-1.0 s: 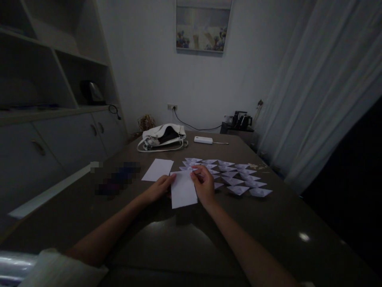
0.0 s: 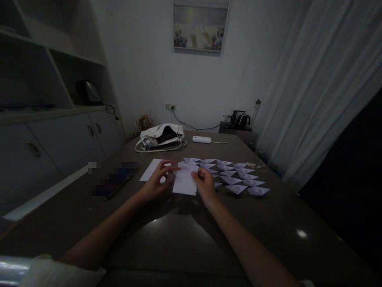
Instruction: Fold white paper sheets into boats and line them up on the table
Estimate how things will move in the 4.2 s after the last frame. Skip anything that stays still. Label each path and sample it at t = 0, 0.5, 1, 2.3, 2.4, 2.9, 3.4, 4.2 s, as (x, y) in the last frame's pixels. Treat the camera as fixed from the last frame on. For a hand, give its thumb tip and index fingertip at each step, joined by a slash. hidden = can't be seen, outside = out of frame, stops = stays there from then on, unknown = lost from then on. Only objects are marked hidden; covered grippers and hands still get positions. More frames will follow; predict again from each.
white paper sheet: (185, 179) (180, 179) (181, 190) (185, 187) stops
left hand: (175, 180)/(179, 170) (175, 172)/(172, 176) (179, 180)/(179, 177) (180, 180)/(177, 180) (181, 181)/(177, 181) (181, 180)/(178, 180) (180, 178)/(176, 185) (180, 179)/(175, 185)
right hand: (191, 172)/(191, 173) (181, 184)/(183, 178) (182, 178)/(182, 178) (186, 176)/(186, 176) stops

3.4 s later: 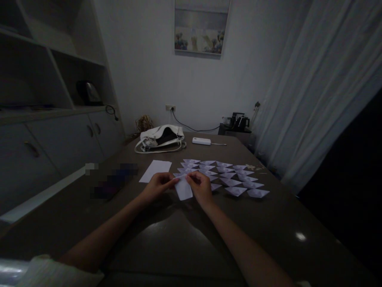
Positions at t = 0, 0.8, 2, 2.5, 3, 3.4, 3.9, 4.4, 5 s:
white paper sheet: (184, 189) (183, 188) (183, 187) (184, 187) (183, 187) (182, 186) (183, 194) (178, 199) (178, 203)
left hand: (180, 180)/(175, 186) (180, 180)/(174, 186) (178, 177)/(174, 182) (179, 180)/(175, 190) (182, 185)/(176, 199) (184, 188)/(176, 202) (182, 193)/(173, 202) (180, 186)/(178, 192) (181, 188)/(179, 192)
right hand: (186, 176)/(186, 178) (186, 176)/(185, 177) (187, 175)/(187, 176) (188, 175)/(188, 176) (188, 175)/(188, 177) (189, 174)/(189, 175) (181, 185)/(183, 187) (177, 187)/(180, 192) (180, 183)/(185, 194)

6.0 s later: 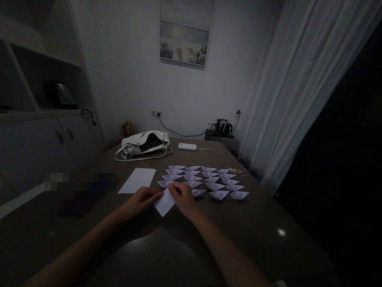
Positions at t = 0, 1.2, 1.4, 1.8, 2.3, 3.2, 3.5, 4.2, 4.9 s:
white paper sheet: (165, 202) (164, 194) (163, 189) (162, 191) (164, 197) (160, 208) (154, 220) (151, 224) (157, 222)
left hand: (165, 195)/(162, 205) (162, 190)/(158, 199) (160, 186)/(157, 195) (161, 185)/(156, 195) (164, 192)/(160, 202) (159, 204)/(162, 198) (150, 218)/(149, 210) (143, 221)/(151, 213) (137, 237)/(157, 221)
right hand: (166, 187)/(172, 197) (170, 183)/(172, 189) (174, 179)/(172, 186) (172, 181)/(168, 183) (166, 189)/(166, 183) (165, 205)/(164, 195) (162, 217)/(163, 206) (164, 221)/(154, 208) (164, 219)/(157, 207)

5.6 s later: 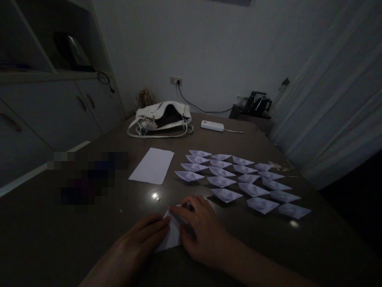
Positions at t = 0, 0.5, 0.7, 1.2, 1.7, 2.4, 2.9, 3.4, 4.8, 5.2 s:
white paper sheet: (173, 230) (173, 231) (173, 231) (172, 230) (165, 232) (166, 230) (165, 231) (166, 229) (173, 236) (170, 238)
left hand: (147, 245)/(173, 229) (149, 244)/(174, 229) (147, 243)/(174, 229) (154, 238)/(176, 228) (161, 205)/(168, 214) (157, 221)/(155, 231) (149, 226)/(158, 229) (164, 216)/(170, 213) (159, 237)/(174, 235) (162, 236)/(172, 237)
right hand: (184, 231)/(170, 209) (184, 231)/(169, 210) (184, 230)/(169, 210) (172, 226)/(168, 211) (172, 227)/(171, 210) (173, 227)/(172, 205) (173, 225)/(174, 205) (172, 226)/(174, 206) (185, 225)/(176, 229) (178, 237)/(177, 235)

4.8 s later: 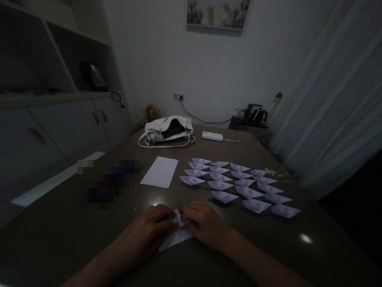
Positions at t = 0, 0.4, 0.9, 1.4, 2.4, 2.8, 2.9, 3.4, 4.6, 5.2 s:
left hand: (167, 230)/(179, 230) (170, 229)/(178, 231) (167, 229)/(181, 229) (166, 229)/(183, 228) (170, 228)/(181, 230) (168, 228)/(180, 230) (169, 228)/(180, 230) (167, 228)/(181, 230) (177, 247)/(178, 240) (177, 231)/(176, 233)
right hand: (189, 222)/(181, 224) (183, 230)/(182, 229) (183, 230)/(181, 229) (182, 212)/(178, 213) (180, 208)/(181, 208) (189, 221)/(195, 218) (193, 223)/(200, 221) (181, 212)/(179, 212) (189, 248)/(186, 235) (187, 226)/(184, 228)

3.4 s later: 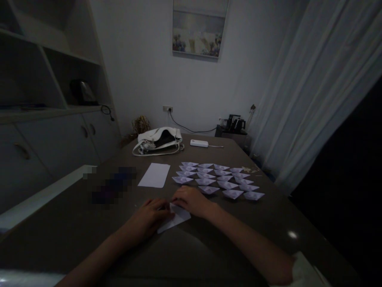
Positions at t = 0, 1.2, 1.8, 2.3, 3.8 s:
left hand: (164, 217)/(176, 217) (173, 227)/(174, 224) (172, 217)/(172, 221) (171, 214)/(168, 216) (168, 218)/(167, 212)
right hand: (175, 204)/(173, 205) (183, 230)/(180, 220) (180, 214)/(178, 217) (180, 212)/(177, 212) (197, 228)/(186, 220)

